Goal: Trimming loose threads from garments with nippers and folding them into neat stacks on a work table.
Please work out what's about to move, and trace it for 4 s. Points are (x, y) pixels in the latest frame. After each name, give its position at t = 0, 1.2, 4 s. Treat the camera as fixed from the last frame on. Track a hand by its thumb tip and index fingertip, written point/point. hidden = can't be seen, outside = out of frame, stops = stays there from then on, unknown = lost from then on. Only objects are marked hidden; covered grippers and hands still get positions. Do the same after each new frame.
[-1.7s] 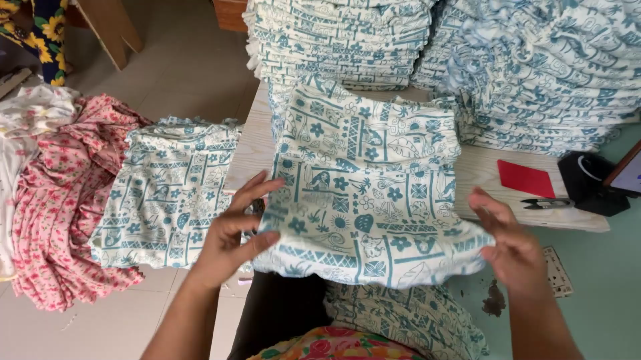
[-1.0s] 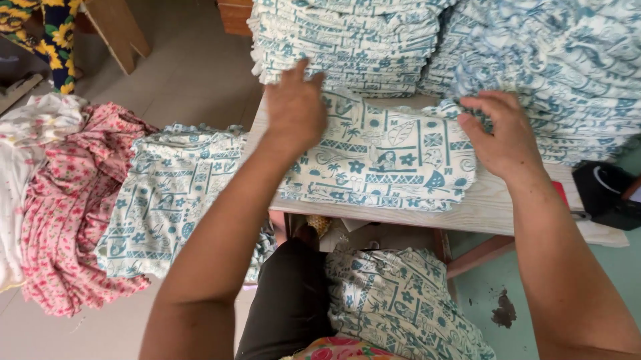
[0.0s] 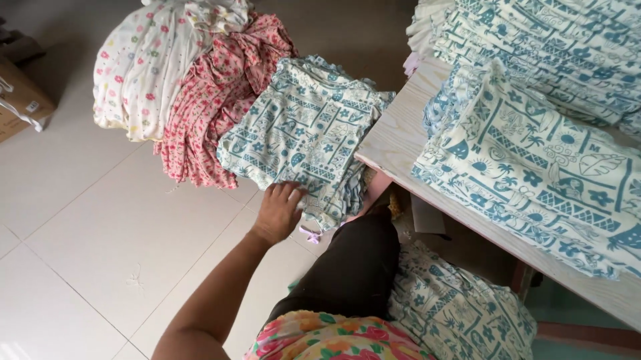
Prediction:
white and teal printed top: (306, 135) (290, 142) (582, 291)
left hand: (302, 208)/(309, 193) (285, 201)/(270, 170) (457, 275)/(478, 286)
right hand: (594, 276)/(597, 258) (345, 186)/(348, 188) outside

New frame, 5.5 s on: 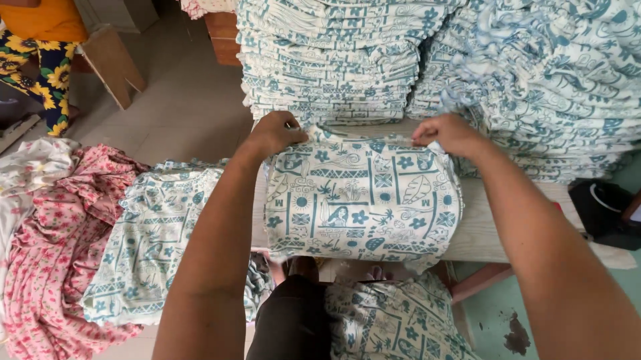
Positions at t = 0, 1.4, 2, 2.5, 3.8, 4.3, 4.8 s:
white and teal printed pants: (393, 318) (409, 357) outside outside outside outside outside
left hand: (308, 136)/(297, 134) (347, 308)/(354, 301) (390, 326)/(379, 318) (633, 350)/(613, 352) (621, 248)/(616, 252) outside outside
right hand: (435, 138)/(413, 141) (441, 330)/(441, 333) outside (630, 343)/(624, 319) outside outside outside

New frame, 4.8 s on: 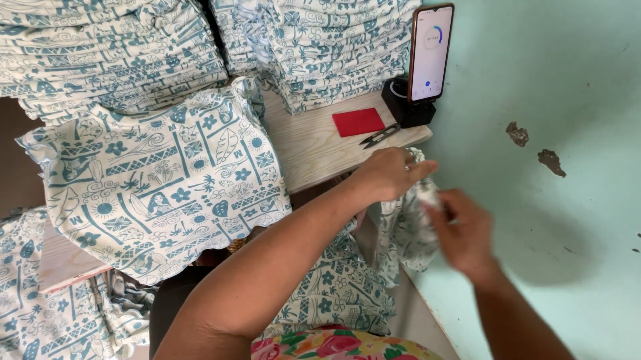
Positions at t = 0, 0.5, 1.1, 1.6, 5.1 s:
white and teal printed pants: (406, 220) (392, 207) (403, 220) (404, 257) hidden
left hand: (437, 163)/(411, 168) (413, 166)/(424, 151) (353, 172)/(401, 153) (340, 254)/(384, 247) unknown
right hand: (427, 205)/(430, 199) (400, 228)/(397, 226) (448, 190)/(438, 188) (441, 281)/(427, 281) (404, 259)/(401, 259)

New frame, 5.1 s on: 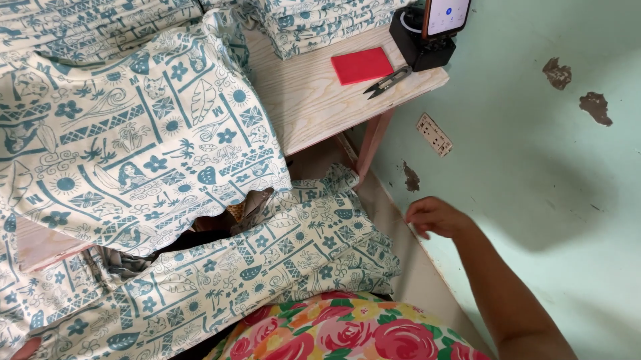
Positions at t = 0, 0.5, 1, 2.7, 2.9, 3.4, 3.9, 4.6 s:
white and teal printed pants: hidden hidden (189, 292) (62, 50) (91, 54) outside outside (80, 81)
right hand: (411, 220)/(408, 221) (468, 289)/(469, 293) (342, 209)/(337, 205) unknown

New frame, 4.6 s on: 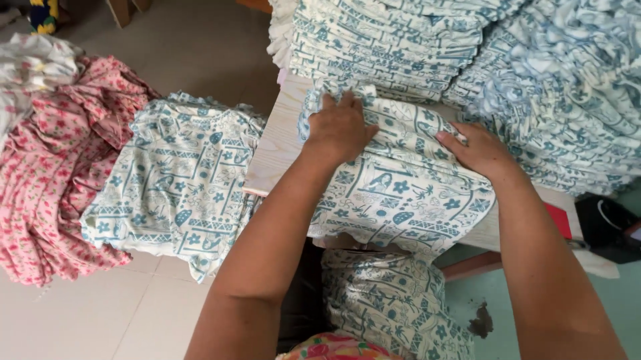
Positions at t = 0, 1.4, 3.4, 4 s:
white and teal printed top: (401, 195) (441, 149) (401, 160) (401, 160)
white and teal printed top: (175, 180) (175, 180) (178, 192) (270, 230)
left hand: (376, 127)/(358, 104) (356, 86)/(365, 69) (240, 235)/(244, 232) (229, 266)/(241, 254)
right hand: (440, 129)/(453, 123) (598, 141)/(556, 126) (444, 260)/(436, 256) (343, 222)/(332, 216)

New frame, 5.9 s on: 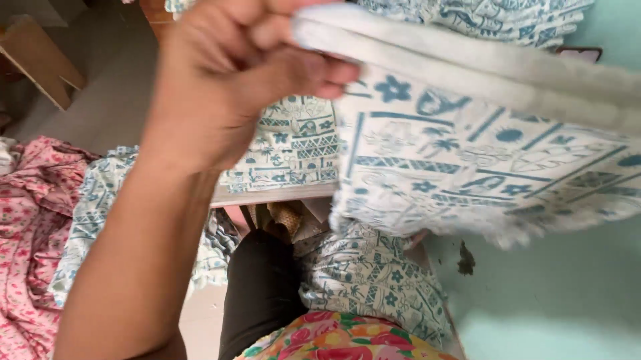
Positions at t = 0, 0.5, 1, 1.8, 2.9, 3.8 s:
white and teal printed top: (481, 140) (369, 152) (322, 156) (304, 145) (310, 111) (296, 140)

